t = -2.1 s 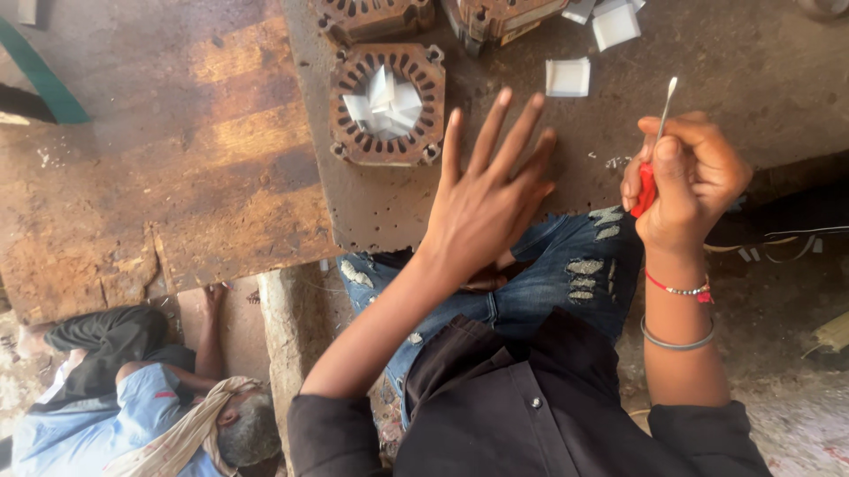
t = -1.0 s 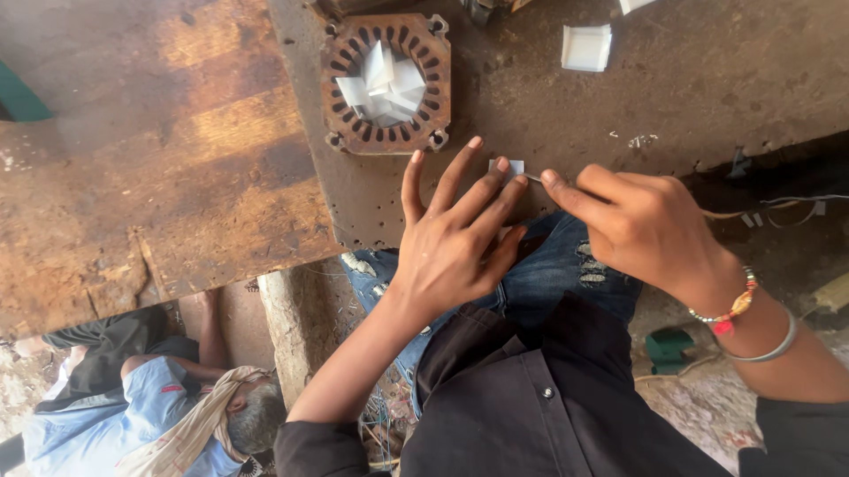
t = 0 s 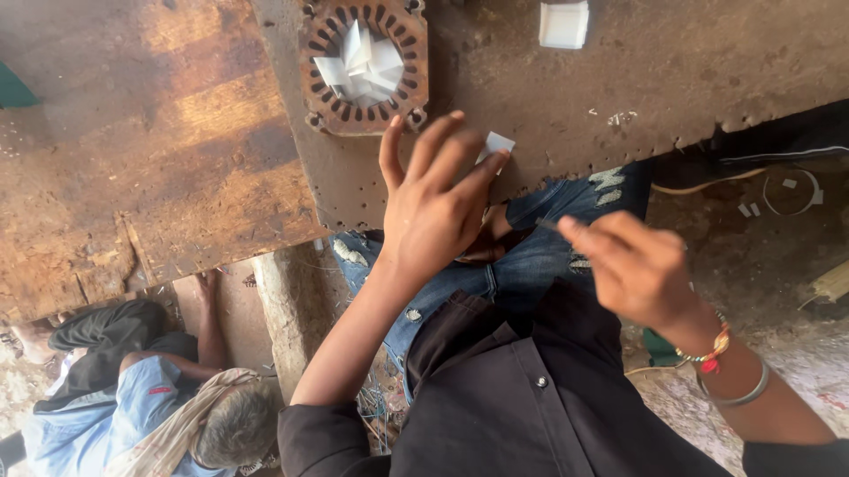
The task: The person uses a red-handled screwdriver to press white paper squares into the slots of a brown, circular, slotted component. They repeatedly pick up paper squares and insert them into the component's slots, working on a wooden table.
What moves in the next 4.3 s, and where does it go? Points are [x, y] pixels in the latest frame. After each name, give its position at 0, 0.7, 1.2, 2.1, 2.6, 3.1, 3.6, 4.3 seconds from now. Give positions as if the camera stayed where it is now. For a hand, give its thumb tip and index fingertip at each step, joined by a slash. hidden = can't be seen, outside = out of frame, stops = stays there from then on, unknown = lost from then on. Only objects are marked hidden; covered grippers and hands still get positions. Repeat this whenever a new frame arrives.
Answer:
red-handled screwdriver: [584, 238] [546, 163] [544, 164] [638, 126] [612, 131] [547, 178] [541, 178] [569, 194]
white paper square: [562, 24] [562, 24] [562, 24] [562, 24] [502, 148] [488, 155] [489, 160] [457, 155]
left hand: [487, 181]/[502, 155] [497, 199]/[498, 160] [482, 195]/[499, 161] [458, 96]/[483, 47] [490, 193]/[496, 145] [503, 214]/[508, 170] [507, 197]/[507, 151] [481, 178]/[487, 155]
right hand: [592, 238]/[564, 221] [567, 170]/[530, 150] [562, 175]/[543, 165] [641, 117]/[630, 117] [605, 136]/[598, 122] [579, 178]/[534, 162] [571, 190]/[542, 174] [592, 191]/[555, 179]

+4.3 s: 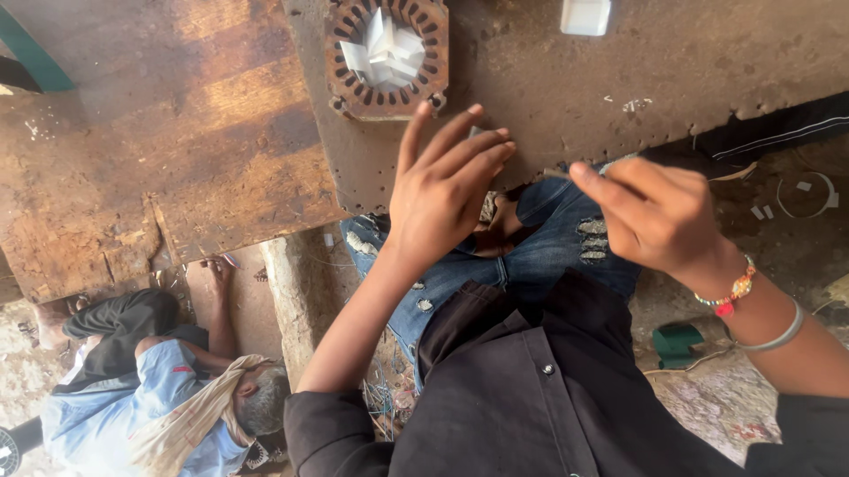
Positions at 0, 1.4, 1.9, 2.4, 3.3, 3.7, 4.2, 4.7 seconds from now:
red-handled screwdriver: [586, 182] [551, 160] [549, 153] [639, 110] [653, 110] [578, 136] [568, 148] [575, 214]
white paper square: [482, 136] [490, 129] [491, 126] [484, 165] hidden hidden hidden hidden
white paper square: [585, 16] [585, 16] [585, 16] [585, 16] [563, 78] [511, 140] [517, 138] [523, 127]
left hand: [500, 164]/[508, 141] [495, 177]/[511, 152] [490, 181]/[506, 151] [496, 205]/[493, 175] [537, 134]/[566, 91] [511, 195]/[534, 144] [499, 180]/[524, 143] [515, 171]/[540, 126]
right hand: [609, 180]/[574, 165] [584, 163]/[540, 148] [570, 164]/[552, 152] [630, 101]/[612, 93] [660, 98]/[653, 72] [595, 145]/[569, 118] [595, 159]/[564, 140] [600, 217]/[565, 204]

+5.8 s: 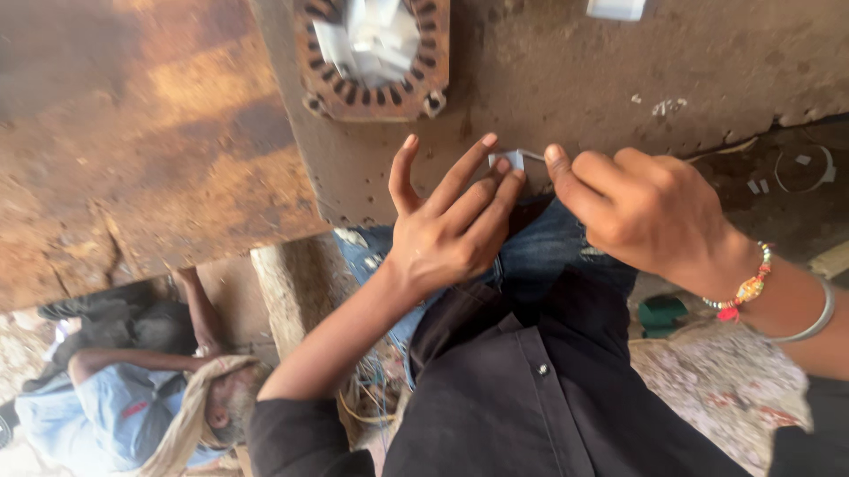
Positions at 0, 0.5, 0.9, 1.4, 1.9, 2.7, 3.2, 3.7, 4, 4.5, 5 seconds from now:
red-handled screwdriver: [562, 167] [650, 153] [676, 142] [685, 141] [572, 179] [566, 184] [595, 239] [600, 237] [598, 203] [566, 178] [570, 182]
white paper square: [507, 164] [504, 216] hidden hidden hidden hidden hidden hidden hidden hidden hidden
white paper square: [616, 7] [616, 7] [616, 7] [608, 59] [508, 161] [513, 162] [503, 165] [518, 174] [510, 175] [502, 162] [493, 175]
left hand: [494, 193]/[516, 168] [502, 225]/[508, 204] [368, 18]/outside [568, 119]/[588, 72] [514, 209]/[526, 163] [523, 188]/[521, 156] [508, 191]/[522, 161] [490, 197]/[518, 177] [501, 194]/[518, 157] [502, 210]/[513, 178] [509, 210]/[510, 166]
right hand: [588, 176]/[559, 157] [645, 146]/[620, 139] [681, 133]/[674, 112] [694, 134]/[676, 115] [609, 187]/[554, 167] [595, 192]/[558, 180] [605, 244]/[581, 223] [608, 237]/[589, 219] [609, 206]/[588, 185] [600, 191]/[554, 166] [612, 173]/[571, 175]

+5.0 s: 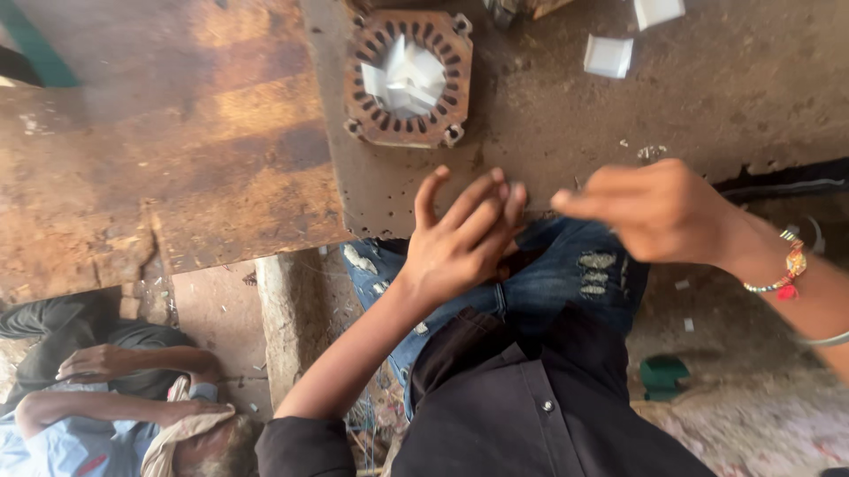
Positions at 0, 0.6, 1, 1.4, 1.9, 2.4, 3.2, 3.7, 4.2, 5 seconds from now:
red-handled screwdriver: [573, 207] [654, 163] [657, 170] [665, 166] [671, 172] [594, 183] [584, 192] [578, 213] [595, 263] [588, 185]
white paper square: [608, 56] [608, 56] [607, 66] [601, 86] [593, 113] [531, 175] [532, 176] [524, 191] [561, 197] [535, 188]
left hand: [518, 229]/[520, 189] [467, 121]/[494, 63] [614, 150]/[604, 62] [606, 155]/[587, 101] [597, 166]/[592, 122] [542, 215]/[547, 178] [519, 230]/[542, 182] [540, 216]/[540, 178] [527, 210]/[531, 170] [535, 228]/[553, 188]
right hand: [611, 200]/[574, 200] [660, 155]/[651, 139] [667, 158]/[653, 146] [676, 154]/[660, 142] [683, 164]/[664, 150] [607, 191]/[586, 163] [612, 208]/[575, 176] [597, 221]/[572, 203] [604, 268]/[594, 249] [607, 193]/[572, 169]

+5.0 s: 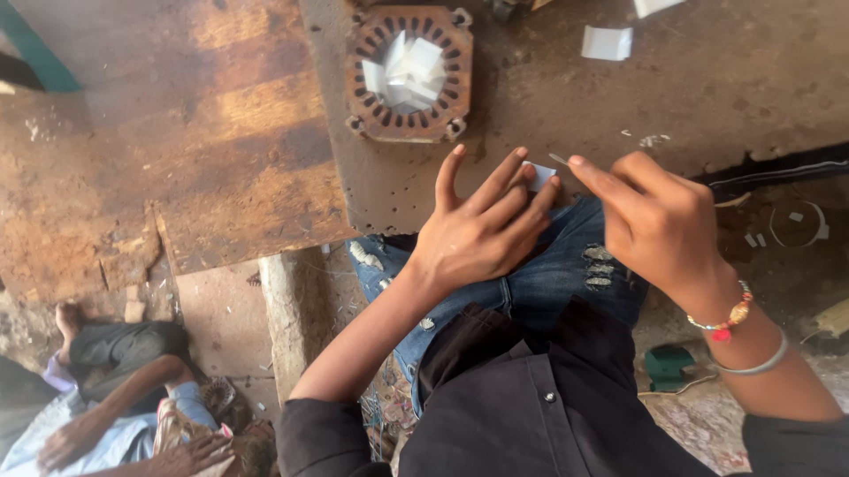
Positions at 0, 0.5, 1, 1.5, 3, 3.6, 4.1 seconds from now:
red-handled screwdriver: [589, 175] [594, 198] [578, 210] [602, 170] [621, 180] [658, 173] [660, 171]
white paper square: [537, 176] [543, 179] [540, 180] hidden [535, 228] [440, 69] hidden
left hand: [537, 218]/[555, 177] [525, 220]/[554, 180] [540, 222]/[554, 176] [524, 211]/[526, 190] [520, 250]/[537, 226] [438, 83]/[427, 51] [475, 93]/[446, 37]
right hand: [607, 183]/[573, 159] [631, 205]/[581, 186] [589, 217]/[577, 211] [612, 175]/[591, 160] [629, 181]/[612, 157] [663, 160]/[662, 137] [665, 158]/[660, 140]

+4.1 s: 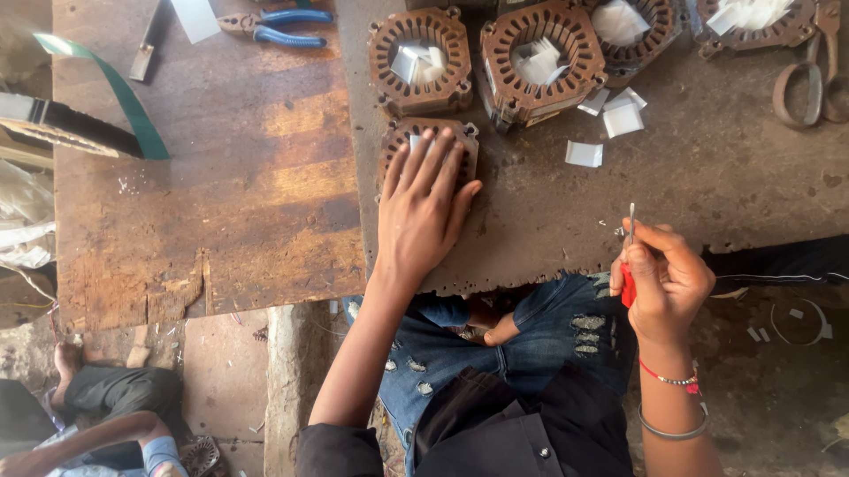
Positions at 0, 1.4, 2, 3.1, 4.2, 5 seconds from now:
red-handled screwdriver: [629, 254] [587, 266] [570, 257] [587, 270] [567, 276] [636, 244]
white paper square: [584, 154] [526, 258] [518, 227] [545, 271] [521, 245] hidden
left hand: [475, 182]/[455, 141] [512, 291]/[529, 258] [512, 279]/[531, 246] [510, 285]/[537, 251] [514, 279]/[528, 245] [409, 177]/[439, 149]
right hand: [632, 245]/[627, 229] [598, 277]/[571, 246] [590, 268]/[553, 244] [599, 278]/[579, 257] [579, 279]/[566, 269] [640, 232]/[631, 218]

